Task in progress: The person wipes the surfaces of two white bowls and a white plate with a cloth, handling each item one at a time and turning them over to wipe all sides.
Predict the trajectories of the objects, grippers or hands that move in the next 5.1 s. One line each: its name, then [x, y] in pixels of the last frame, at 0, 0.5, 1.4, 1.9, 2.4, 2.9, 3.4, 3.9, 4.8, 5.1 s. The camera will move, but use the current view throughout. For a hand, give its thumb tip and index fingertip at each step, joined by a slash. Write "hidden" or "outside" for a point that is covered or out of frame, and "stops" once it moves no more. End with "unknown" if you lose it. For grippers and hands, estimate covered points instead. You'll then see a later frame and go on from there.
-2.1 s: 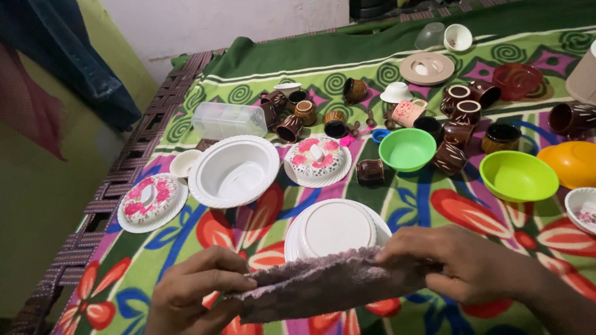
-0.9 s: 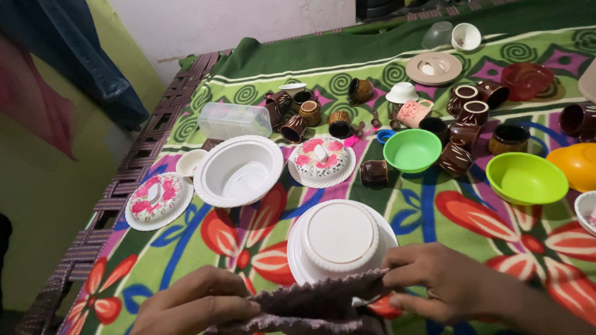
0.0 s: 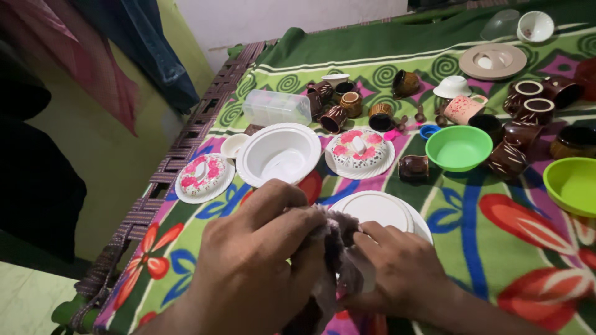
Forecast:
mauve spotted cloth: [335, 261] [330, 247] [385, 268] [373, 237] [384, 233] [423, 195] [376, 205] [371, 225] [386, 244] [352, 247]
white plastic bowl: [380, 216] [380, 216] [380, 216] [380, 216] [380, 216] [380, 216] [360, 237] [344, 215] [355, 219] [360, 232]
left hand: [318, 239]/[323, 218] [249, 240]/[251, 223] [297, 245]/[298, 238] [308, 220]/[298, 215] [360, 214]/[353, 195] [357, 205]/[358, 181] [349, 267]/[345, 188] [343, 258]/[345, 188] [347, 262]/[349, 195] [348, 258]/[356, 202]
right hand: [336, 303]/[353, 236] [424, 247]/[417, 237] [452, 228]/[460, 220] [430, 216]/[427, 188] [392, 202]/[391, 151] [435, 188]/[432, 143] [370, 256]/[351, 221] [383, 245]/[365, 216] [385, 289]/[361, 272] [361, 241]/[333, 224]

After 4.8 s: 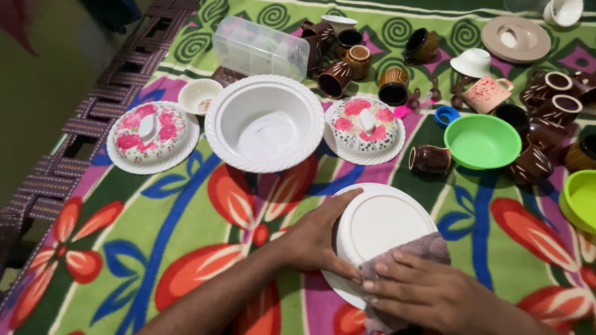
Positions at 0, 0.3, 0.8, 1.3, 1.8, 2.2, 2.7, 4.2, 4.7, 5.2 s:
mauve spotted cloth: [407, 262] [361, 259] [409, 250] [341, 262] [401, 233] [374, 280] [389, 215] [359, 237] [400, 256] [404, 262]
white plastic bowl: [382, 237] [382, 249] [373, 240] [389, 236] [392, 244] [386, 236] [389, 246] [389, 264] [383, 252] [385, 254]
left hand: [356, 279]/[359, 191] [351, 268]/[364, 198] [357, 281]/[359, 189] [352, 265]/[364, 206] [360, 281]/[365, 192] [351, 275]/[362, 194] [357, 282]/[360, 192] [357, 286]/[362, 199] [359, 286]/[363, 194] [358, 287]/[365, 195]
right hand: [404, 317]/[377, 296] [371, 251]/[339, 228] [422, 240]/[408, 212] [341, 253]/[327, 211] [405, 215]/[394, 181] [381, 286]/[373, 236] [387, 193]/[378, 168] [365, 233]/[354, 187] [405, 247]/[388, 209] [415, 256]/[393, 224]

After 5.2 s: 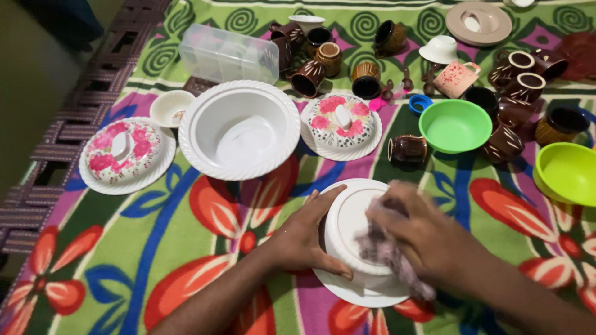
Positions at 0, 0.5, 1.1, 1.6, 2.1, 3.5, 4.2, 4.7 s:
mauve spotted cloth: [386, 247] [362, 221] [389, 230] [370, 216] [384, 233] [381, 231] [377, 243] [341, 242]
white plastic bowl: [365, 240] [371, 239] [371, 237] [370, 239] [371, 233] [371, 245] [364, 242] [374, 250]
right hand: [396, 240]/[373, 212] [373, 239]/[354, 211] [391, 245]/[379, 238] [374, 223]/[361, 198] [369, 274]/[352, 258] [375, 272]/[348, 251] [383, 267]/[355, 257] [334, 236]/[325, 230]

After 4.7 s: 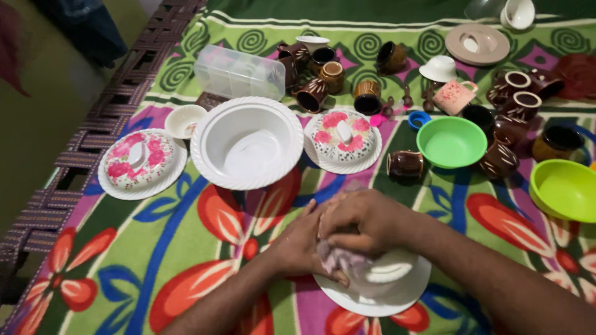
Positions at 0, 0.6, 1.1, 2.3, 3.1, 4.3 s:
mauve spotted cloth: [341, 249] [405, 226] [385, 251] [417, 242] [404, 233] [400, 239]
white plastic bowl: [374, 261] [373, 251] [372, 240] [377, 243] [379, 236] [381, 234]
left hand: [340, 279]/[341, 204] [345, 287]/[341, 195] [344, 273]/[336, 196] [340, 285]/[335, 205] [348, 257]/[370, 186] [355, 266]/[370, 188]
right hand: [334, 244]/[326, 237] [406, 215]/[387, 194] [376, 297]/[357, 273] [430, 283]/[407, 245] [410, 281]/[383, 263] [412, 275]/[386, 259]

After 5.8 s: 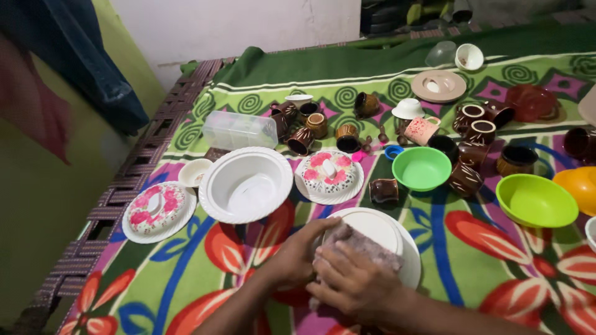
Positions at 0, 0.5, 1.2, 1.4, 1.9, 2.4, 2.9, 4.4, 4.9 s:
mauve spotted cloth: [361, 253] [400, 245] [360, 283] [374, 271] [393, 255] [341, 252] [358, 274] [331, 246] [338, 223]
white plastic bowl: [371, 253] [370, 263] [348, 262] [338, 272] [343, 271] [329, 247] [311, 254] [335, 230] [334, 260]
left hand: [330, 272]/[336, 222] [368, 298]/[360, 219] [331, 288]/[336, 229] [326, 289]/[338, 231] [314, 279]/[337, 226] [309, 259]/[311, 232] [289, 252]/[290, 222] [270, 251]/[318, 233] [260, 248]/[313, 232]
right hand: [329, 293]/[317, 280] [407, 258]/[401, 222] [375, 312]/[358, 300] [381, 311]/[365, 296] [399, 274]/[390, 249] [367, 290]/[346, 251] [373, 325]/[337, 274] [323, 290]/[320, 275] [336, 233]/[325, 222]

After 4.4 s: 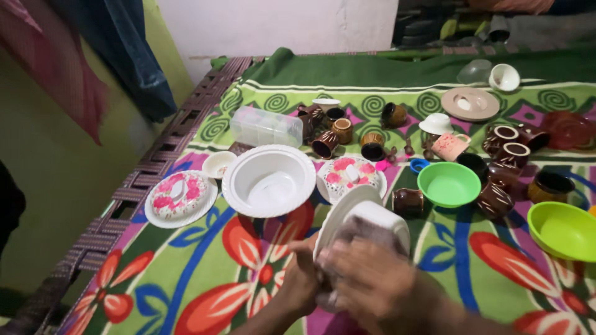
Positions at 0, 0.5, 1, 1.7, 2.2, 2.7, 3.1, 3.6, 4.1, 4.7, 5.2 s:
mauve spotted cloth: [359, 249] [369, 226] [356, 236] [396, 265] [378, 283] [376, 266] [367, 263] [358, 274] [381, 282] [364, 270] [385, 272]
white plastic bowl: [361, 233] [357, 263] [352, 268] [359, 279] [360, 280] [359, 286] [358, 282] [354, 282] [357, 284] stops
left hand: [296, 247]/[342, 234] [285, 242]/[336, 232] [311, 244]/[339, 239] [314, 256]/[324, 250] [344, 319]/[330, 231] [341, 320]/[336, 233] [340, 315]/[335, 231] [336, 321]/[336, 236] [338, 320]/[336, 235] stops
right hand: [347, 293]/[345, 277] [366, 236]/[355, 224] [361, 257]/[347, 243] [409, 289]/[397, 249] outside/[352, 309] [376, 293]/[350, 270] [368, 276]/[347, 252] [356, 310]/[331, 282] [394, 306]/[364, 297] [374, 302]/[343, 281] [407, 295]/[373, 291]

